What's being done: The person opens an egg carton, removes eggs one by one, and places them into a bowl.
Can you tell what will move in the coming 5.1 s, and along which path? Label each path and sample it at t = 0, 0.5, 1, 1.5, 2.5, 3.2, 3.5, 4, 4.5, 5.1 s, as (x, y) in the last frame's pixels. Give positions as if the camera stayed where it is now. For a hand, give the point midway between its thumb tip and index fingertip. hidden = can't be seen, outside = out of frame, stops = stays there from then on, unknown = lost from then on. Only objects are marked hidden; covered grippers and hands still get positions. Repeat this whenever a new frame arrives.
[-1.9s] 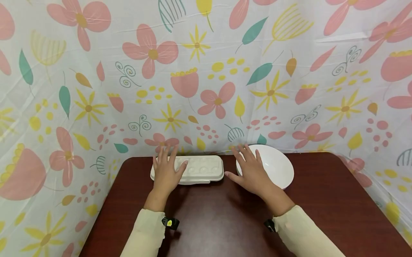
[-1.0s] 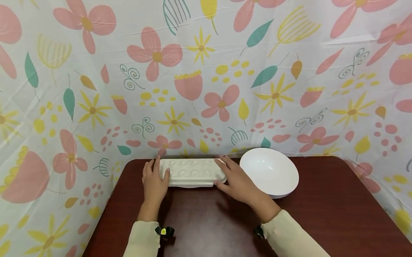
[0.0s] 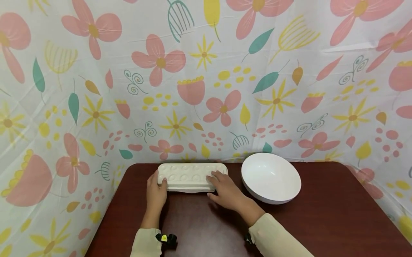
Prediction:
right hand: (214, 185) (208, 186) (206, 186) (201, 186) (203, 180) (199, 179) (198, 177) (196, 181) stops

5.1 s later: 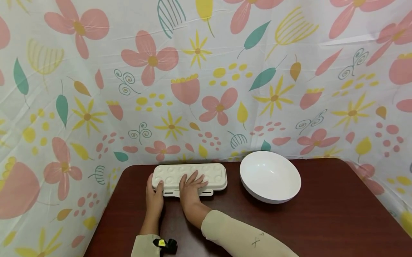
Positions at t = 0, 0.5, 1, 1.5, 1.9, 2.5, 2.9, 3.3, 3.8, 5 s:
left hand: (163, 177) (163, 177) (163, 177) (163, 178) (163, 178) (158, 178) (155, 180) (158, 182) (162, 183) (164, 182)
right hand: (190, 182) (191, 186) (192, 189) (191, 186) (193, 188) (193, 186) (195, 183) (199, 179) (206, 174) (221, 157)

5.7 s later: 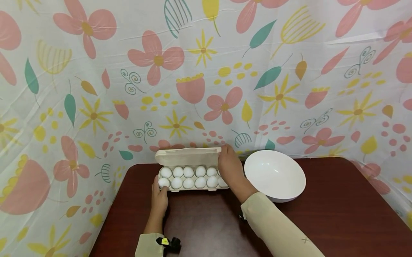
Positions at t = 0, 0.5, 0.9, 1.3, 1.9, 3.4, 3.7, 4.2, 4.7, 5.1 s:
right hand: (228, 150) (230, 150) (230, 150) (230, 150) (229, 150) (230, 156) (230, 156) (231, 157) (233, 161) (234, 167)

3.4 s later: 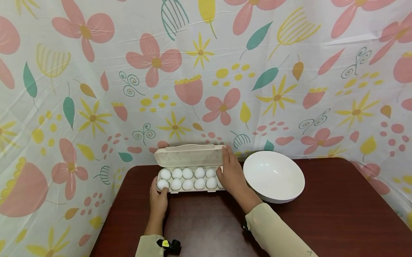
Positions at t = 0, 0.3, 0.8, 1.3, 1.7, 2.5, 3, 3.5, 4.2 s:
white egg: (163, 185) (163, 185) (162, 185) (162, 185) (163, 186) (163, 185) (163, 179) (177, 176) (204, 182)
left hand: (168, 182) (168, 182) (169, 182) (169, 182) (170, 183) (170, 182) (171, 177) (186, 175) (215, 181)
right hand: (228, 157) (228, 157) (229, 158) (232, 162) (233, 167) (233, 176) (232, 177) (232, 179) (226, 186)

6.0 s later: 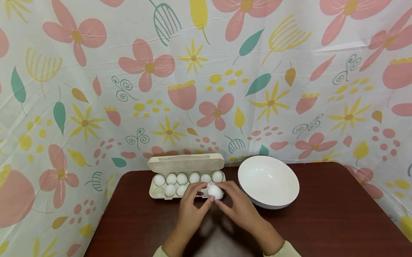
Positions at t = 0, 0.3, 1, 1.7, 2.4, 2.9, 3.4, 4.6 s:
white egg: (215, 192) (222, 187) (240, 180) (252, 180) (253, 185) (254, 188) stops
left hand: (218, 190) (208, 186) (191, 180) (182, 182) (179, 185) stops
right hand: (222, 193) (229, 188) (246, 180) (259, 180) (258, 186) (258, 189) (259, 191) (262, 189)

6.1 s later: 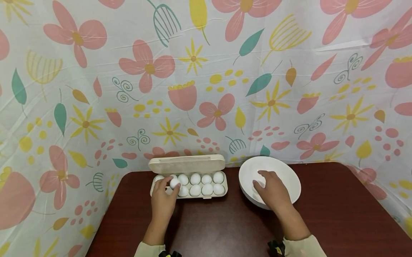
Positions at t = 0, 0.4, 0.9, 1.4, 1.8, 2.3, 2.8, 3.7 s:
white egg: (175, 183) (182, 183) (188, 186) (198, 189) (205, 193) (211, 197) (214, 198) (220, 195)
left hand: (183, 181) (190, 182) (196, 184) (207, 188) (214, 193) (219, 197) (221, 198) (215, 191)
right hand: (263, 177) (257, 175) (243, 181) (228, 191) (222, 197) (220, 200) (221, 200) (226, 196)

